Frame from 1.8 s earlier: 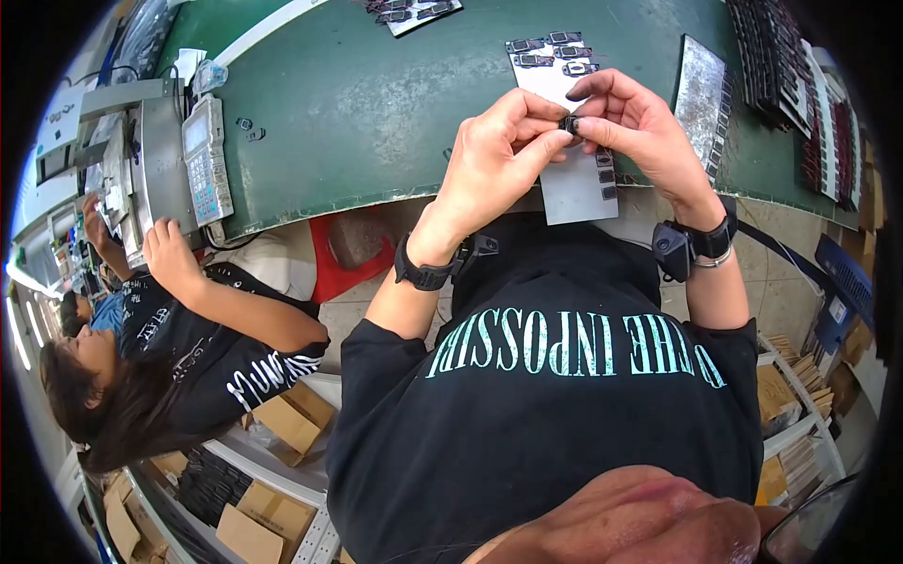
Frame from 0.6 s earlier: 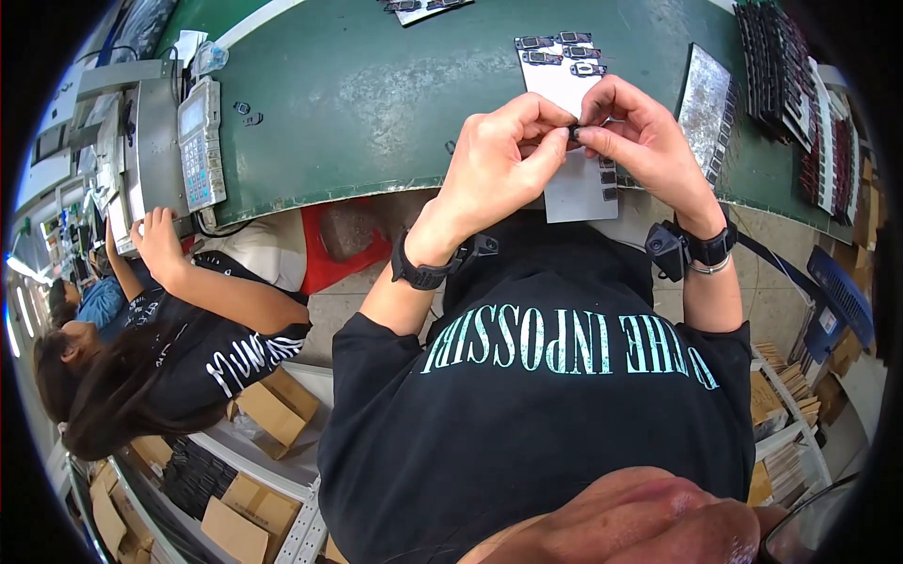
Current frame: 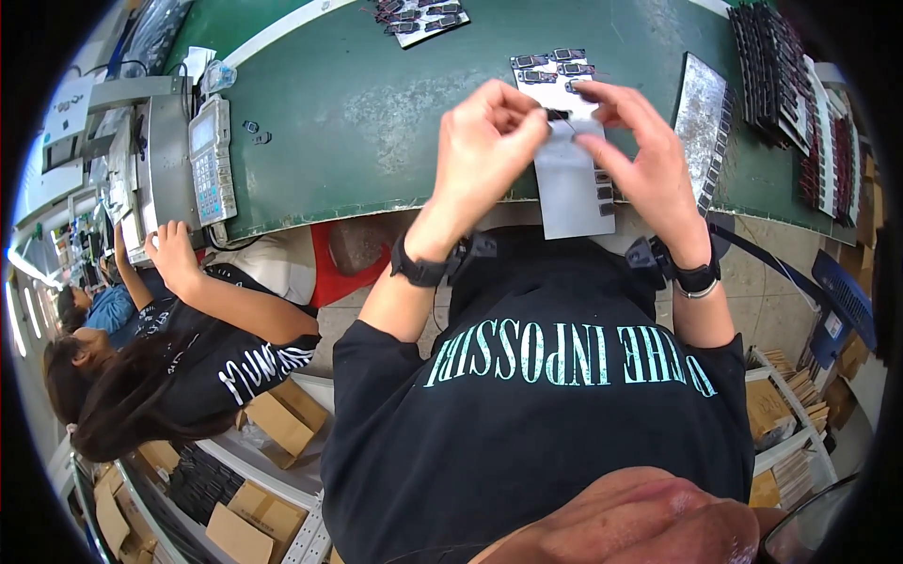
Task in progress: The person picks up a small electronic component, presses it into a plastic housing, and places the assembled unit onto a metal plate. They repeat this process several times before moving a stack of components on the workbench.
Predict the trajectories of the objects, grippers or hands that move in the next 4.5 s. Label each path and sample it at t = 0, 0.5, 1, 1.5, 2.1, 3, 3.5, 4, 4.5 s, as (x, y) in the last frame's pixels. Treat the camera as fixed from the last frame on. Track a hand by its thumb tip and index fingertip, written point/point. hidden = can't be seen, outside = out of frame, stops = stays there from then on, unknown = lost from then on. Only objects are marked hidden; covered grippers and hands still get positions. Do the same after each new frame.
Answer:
black housing with wired component: (556, 114) (544, 87) stops
metal plate filled with black units: (420, 16) (420, 16) (420, 16) (420, 16) (420, 16) (420, 16) (420, 16) outside outside
left hand: (538, 118)/(533, 116) (535, 97)/(521, 92) (461, 62)/(453, 59) (404, 36)/(402, 20) (430, 30)/(425, 11) (449, 21)/(441, 5) (452, 10)/outside outside outside
right hand: (596, 133)/(586, 102) (599, 122)/(589, 94) (615, 125)/(606, 95) (617, 121)/(606, 107) stops

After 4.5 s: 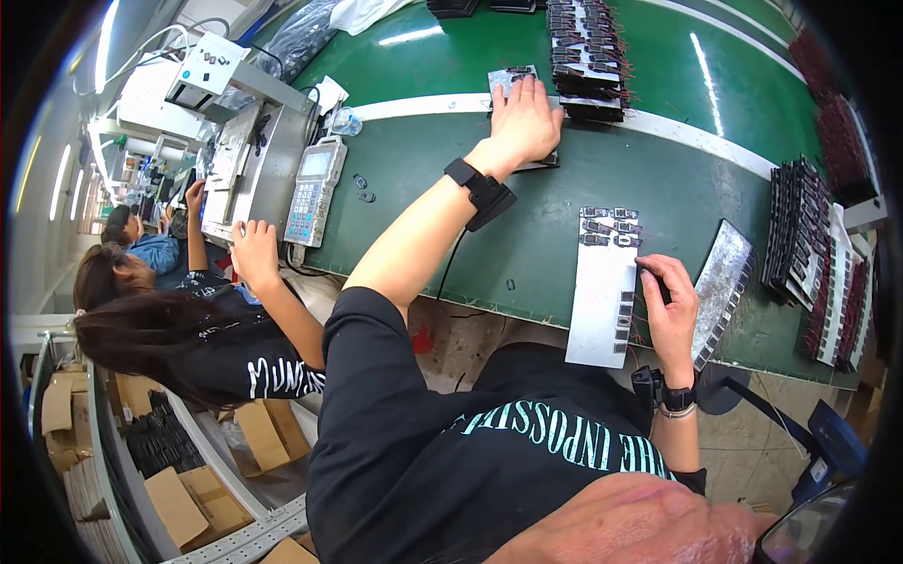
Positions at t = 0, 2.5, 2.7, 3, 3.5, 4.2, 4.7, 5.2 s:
metal plate filled with black units: (519, 85) (520, 122) (523, 121) (520, 123) (517, 138) stops
black plastic housing: (365, 196) (365, 196) (365, 196) (365, 196) (365, 196) hidden hidden (494, 231)
black plastic housing: (360, 182) (360, 182) (360, 182) (360, 182) (360, 182) (424, 190) (498, 204) (480, 215)
left hand: (561, 117)/(538, 85) (482, 128)/(511, 98) (485, 138)/(514, 107) (476, 140)/(509, 109) (487, 172)/(513, 135) (400, 192)/(371, 170) (490, 237)/(492, 201) (496, 212)/(488, 202)

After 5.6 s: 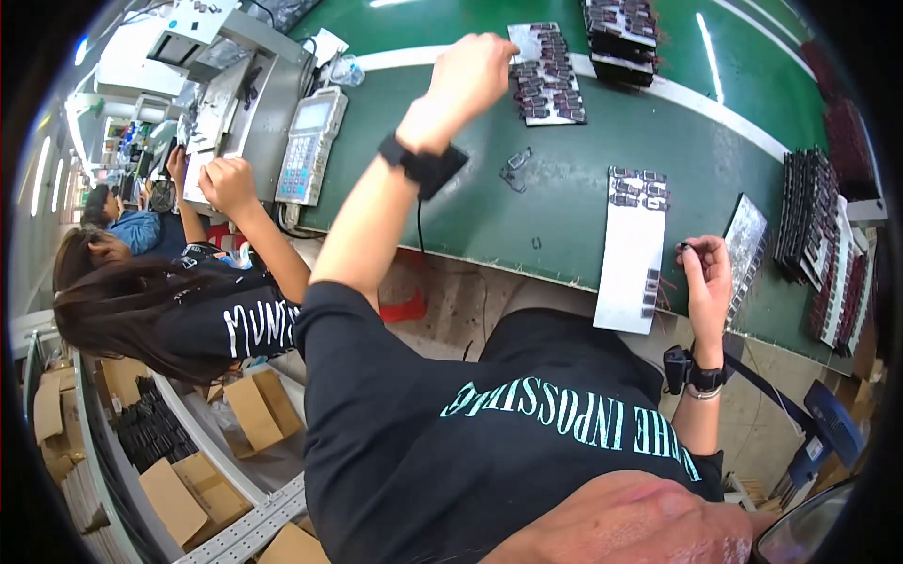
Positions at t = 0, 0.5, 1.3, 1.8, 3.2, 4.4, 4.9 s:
metal plate filled with black units: (546, 75) (540, 76) (555, 87) (560, 95) (516, 140) (530, 142) (530, 142)
black plastic housing: (512, 179) (512, 179) (512, 179) (512, 179) (512, 179) hidden (623, 223)
small wired electronic component: (683, 247) (670, 242) (666, 243) (666, 244) (694, 243) (659, 242) (627, 231)
left hand: (511, 68)/(511, 56) (521, 35)/(531, 15) (503, 45)/(518, 29) (500, 57)/(554, 34) (514, 196)/(474, 150) (570, 223)/(581, 215) (613, 223)/(621, 209)
right hand: (681, 253)/(684, 247) (672, 251)/(677, 245) (669, 250)/(675, 245) (669, 250)/(675, 245) (700, 250)/(703, 235) (667, 246)/(657, 232) (635, 241)/(635, 224)

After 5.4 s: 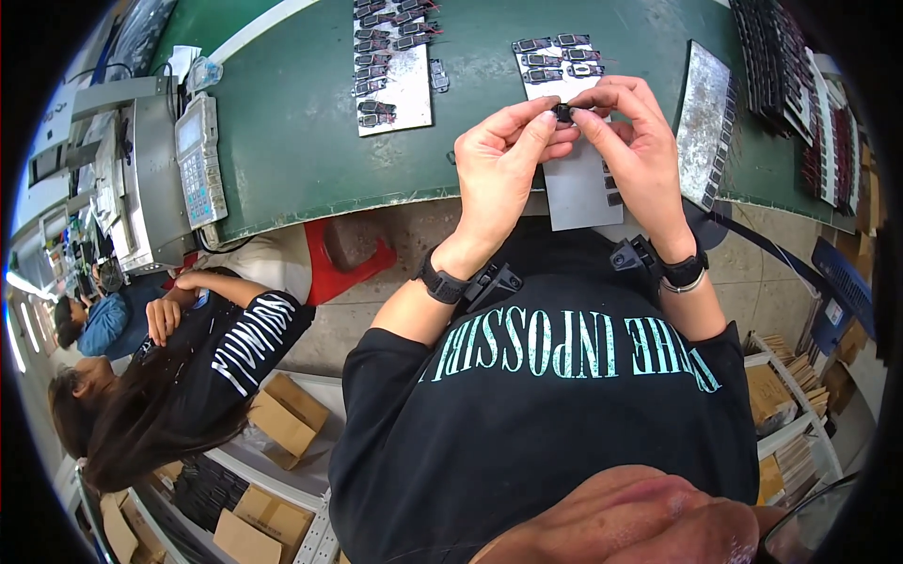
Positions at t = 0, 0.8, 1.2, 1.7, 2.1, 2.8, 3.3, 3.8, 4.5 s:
black plastic housing: (560, 111) (563, 154) (415, 70) (411, 59) stops
black plastic housing: (439, 75) (439, 75) (439, 75) (439, 75) (439, 75) (469, 127) (508, 126) (593, 144) (570, 139)
small wired electronic component: (566, 114) (560, 155) (414, 69) (412, 58) stops
small wired electronic component: (604, 155) (604, 155) (604, 155) (604, 155) (604, 155) (614, 167) (629, 137) (597, 142) (569, 134)
left hand: (544, 115)/(553, 98) (554, 154)/(558, 140) (423, 76)/(418, 69) (404, 61)/(402, 54) (427, 72)/(419, 60) (476, 145)/(464, 128) (503, 142)/(495, 123) (578, 157)/(578, 138) (552, 139)/(548, 132)
right hand: (584, 115)/(578, 97) (581, 159)/(577, 143) (596, 135)/(586, 111) (614, 127)/(604, 113) (631, 127)/(626, 113) (629, 160)/(626, 144) (630, 141)/(626, 131) (613, 139)/(606, 116) (621, 122)/(619, 86)

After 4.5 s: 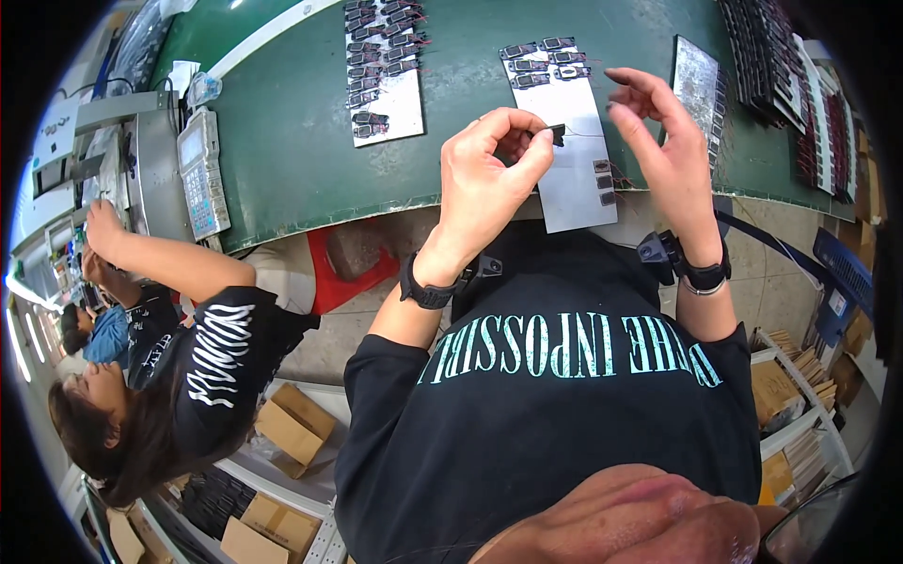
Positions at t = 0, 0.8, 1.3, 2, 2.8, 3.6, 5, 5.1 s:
black plastic housing: (555, 134) (555, 135) (544, 126) (555, 138) (573, 161) (560, 160) (520, 138) (464, 112)
small wired electronic component: (559, 134) (559, 135) (545, 126) (556, 138) (578, 157) (565, 157) (524, 137) (468, 111)
left hand: (543, 141)/(539, 135) (547, 148)/(545, 124) (534, 137)/(533, 116) (544, 146)/(544, 132) (542, 172)/(545, 170) (533, 174)/(535, 165) (497, 147)/(497, 130) (456, 123)/(454, 108)
right hand: (610, 119)/(605, 84) (582, 133)/(571, 117) (564, 126)/(557, 116) (563, 143)/(553, 117) (576, 174)/(583, 164) (569, 173)/(573, 164) (589, 164)/(590, 151) (612, 153)/(613, 141)

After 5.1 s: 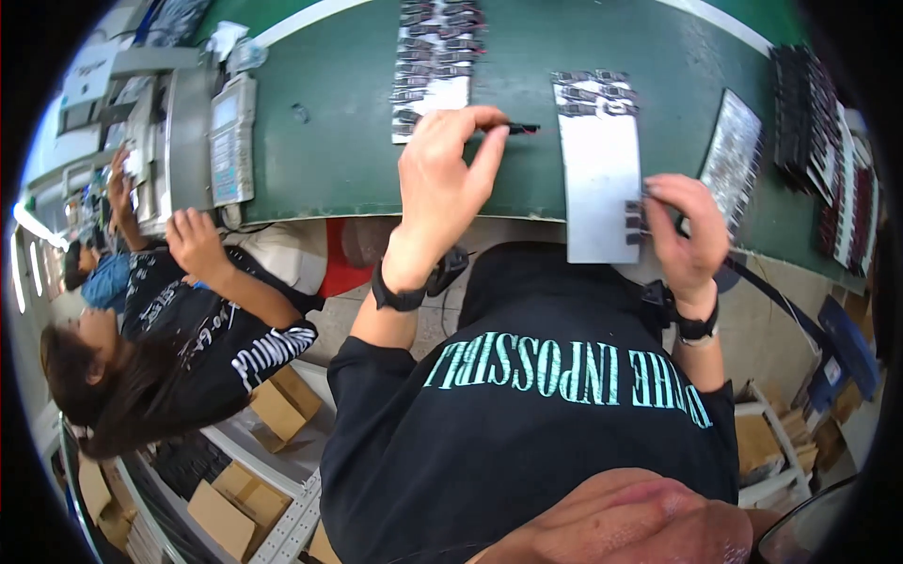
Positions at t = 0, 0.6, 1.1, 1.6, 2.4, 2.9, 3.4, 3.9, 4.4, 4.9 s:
black plastic housing: (515, 128) (459, 86) stops
black plastic housing: (301, 113) (301, 113) (301, 113) (316, 101) (531, 146) (601, 181) (609, 193) (600, 181) (620, 181) (608, 162)
small wired electronic component: (519, 128) (463, 85) stops
small wired electronic component: (631, 204) (631, 204) (631, 207) (675, 185) (656, 194) (612, 184) (616, 198) (604, 184) (616, 186) (602, 166)
left hand: (507, 140)/(507, 124) (442, 85)/(438, 79) (298, 117)/(289, 126) (330, 107)/(318, 112) (517, 158)/(540, 154) (596, 191)/(589, 161) (599, 201)/(600, 178) (589, 190)/(592, 168) (607, 185)/(606, 167) (599, 173)/(599, 158)
right hand: (652, 198)/(657, 189) (654, 210)/(654, 195) (655, 209)/(655, 192) (683, 190)/(682, 172) (663, 197)/(659, 176) (625, 186)/(620, 169) (628, 190)/(623, 177) (614, 186)/(610, 172) (638, 184)/(635, 172) (635, 165)/(629, 149)

